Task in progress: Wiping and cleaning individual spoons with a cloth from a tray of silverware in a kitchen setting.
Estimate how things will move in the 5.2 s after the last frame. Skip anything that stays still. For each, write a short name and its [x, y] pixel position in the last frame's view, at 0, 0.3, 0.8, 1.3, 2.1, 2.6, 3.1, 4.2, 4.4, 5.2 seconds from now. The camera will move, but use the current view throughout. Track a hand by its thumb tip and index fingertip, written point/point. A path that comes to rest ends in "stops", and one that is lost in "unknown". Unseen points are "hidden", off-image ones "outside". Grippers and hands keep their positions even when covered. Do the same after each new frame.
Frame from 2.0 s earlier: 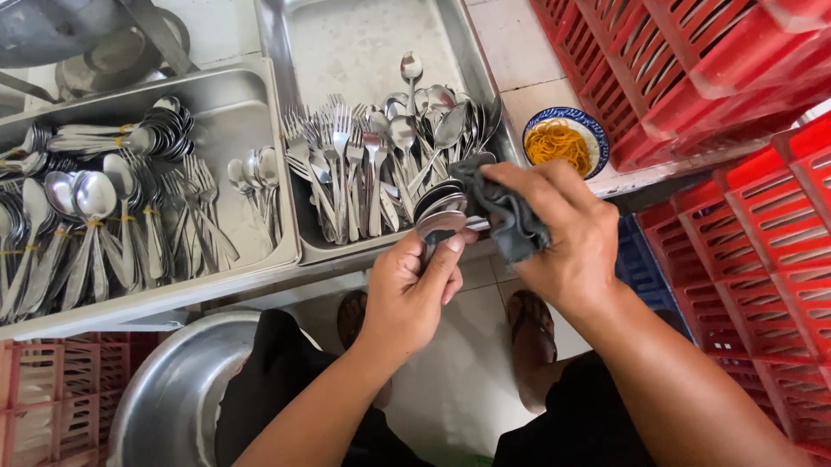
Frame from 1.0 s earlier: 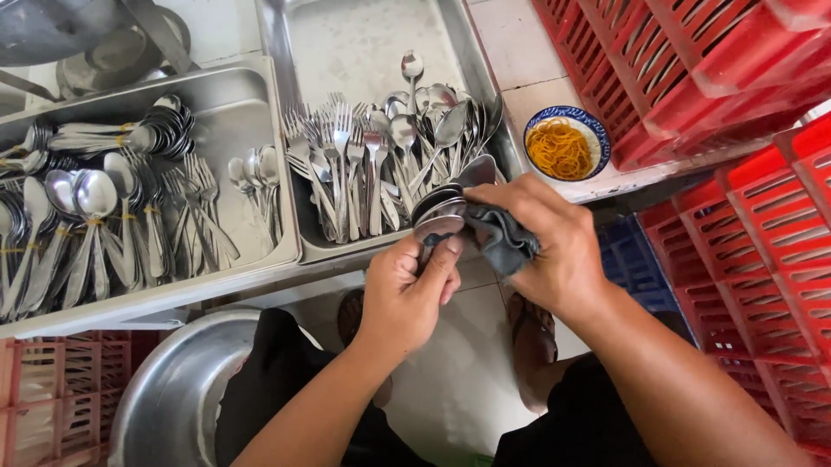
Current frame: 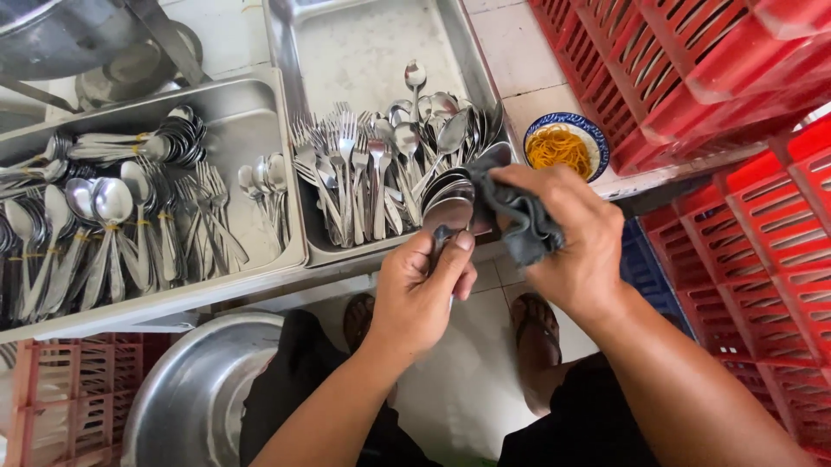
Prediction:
dark grey cloth: [517, 211] [524, 192] [512, 184] [501, 196] [467, 240] [500, 211] [514, 197] [507, 200] [518, 183] [560, 179]
bunch of steel spoons: [448, 218] [453, 215] [444, 201] [439, 185] [401, 181] [418, 190] [444, 204] [432, 206] [434, 208] [418, 197]
left hand: [467, 238]/[477, 266] [481, 229]/[486, 273] [462, 215]/[470, 258] [456, 209]/[460, 235] [437, 186]/[450, 166] [449, 194]/[471, 213] [486, 225]/[502, 211] [464, 223]/[478, 206] [471, 224]/[485, 208] [455, 212]/[471, 200]
right hand: [504, 202]/[491, 177] [509, 177]/[497, 153] [503, 175]/[489, 149] [490, 190]/[482, 163] [444, 235]/[438, 207] [473, 204]/[470, 171] [494, 189]/[488, 166] [491, 197]/[486, 171] [503, 176]/[506, 148] [538, 168]/[547, 137]

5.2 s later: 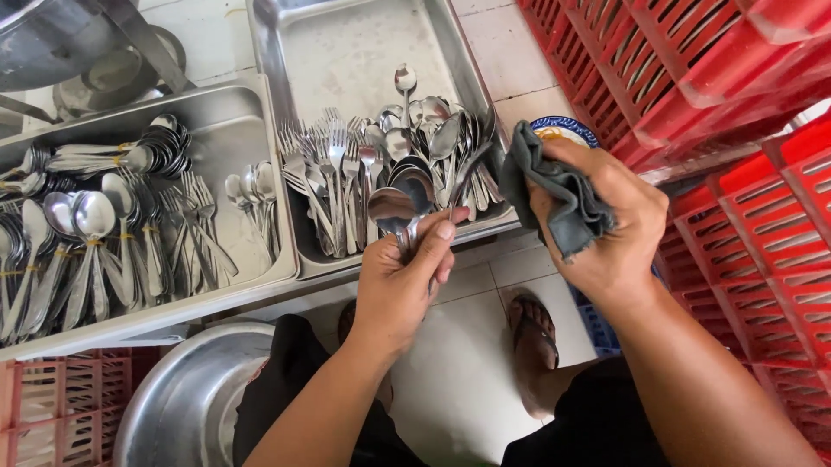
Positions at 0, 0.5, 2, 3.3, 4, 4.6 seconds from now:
dark grey cloth: [554, 192] [513, 211] [508, 238] [511, 232] [535, 214] [484, 238]
bunch of steel spoons: [409, 211] [440, 231] [434, 234] [440, 235] [450, 243] [405, 219]
left hand: [447, 227]/[463, 213] [463, 244]/[469, 216] [471, 250]/[448, 296] [470, 251]/[452, 294] [472, 257]/[472, 280] [430, 224]/[449, 276]
right hand: [532, 181]/[540, 150] [502, 205]/[494, 175] [474, 238]/[485, 196] [490, 223]/[478, 193] [513, 209]/[505, 178] [473, 235]/[465, 207]

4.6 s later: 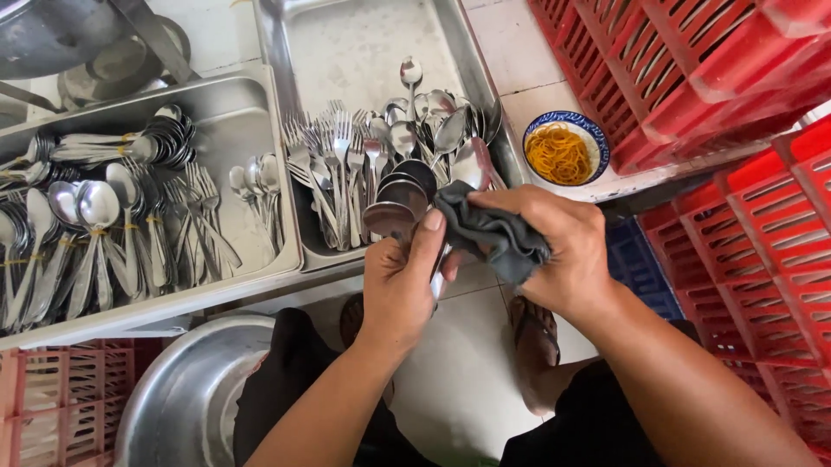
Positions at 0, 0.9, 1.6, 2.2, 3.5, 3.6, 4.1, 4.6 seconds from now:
dark grey cloth: [491, 233] [513, 220] [523, 205] [496, 229] [506, 234] [506, 234] [500, 221] [517, 201]
bunch of steel spoons: [410, 214] [412, 215] [424, 215] [427, 219] [436, 214] [437, 214] [430, 211] [440, 220]
left hand: [436, 219]/[454, 272] [446, 221]/[468, 228] [464, 231]/[470, 238] [465, 235]/[464, 266] [464, 232]/[472, 251] [468, 231]/[475, 242] [469, 234]/[475, 249] [470, 238]/[467, 267]
right hand: [480, 231]/[472, 202] [493, 214]/[493, 180] [506, 199]/[511, 172] [475, 224]/[468, 191] [487, 220]/[480, 191] [482, 223]/[475, 191] [484, 215]/[478, 186] [497, 202]/[496, 163]

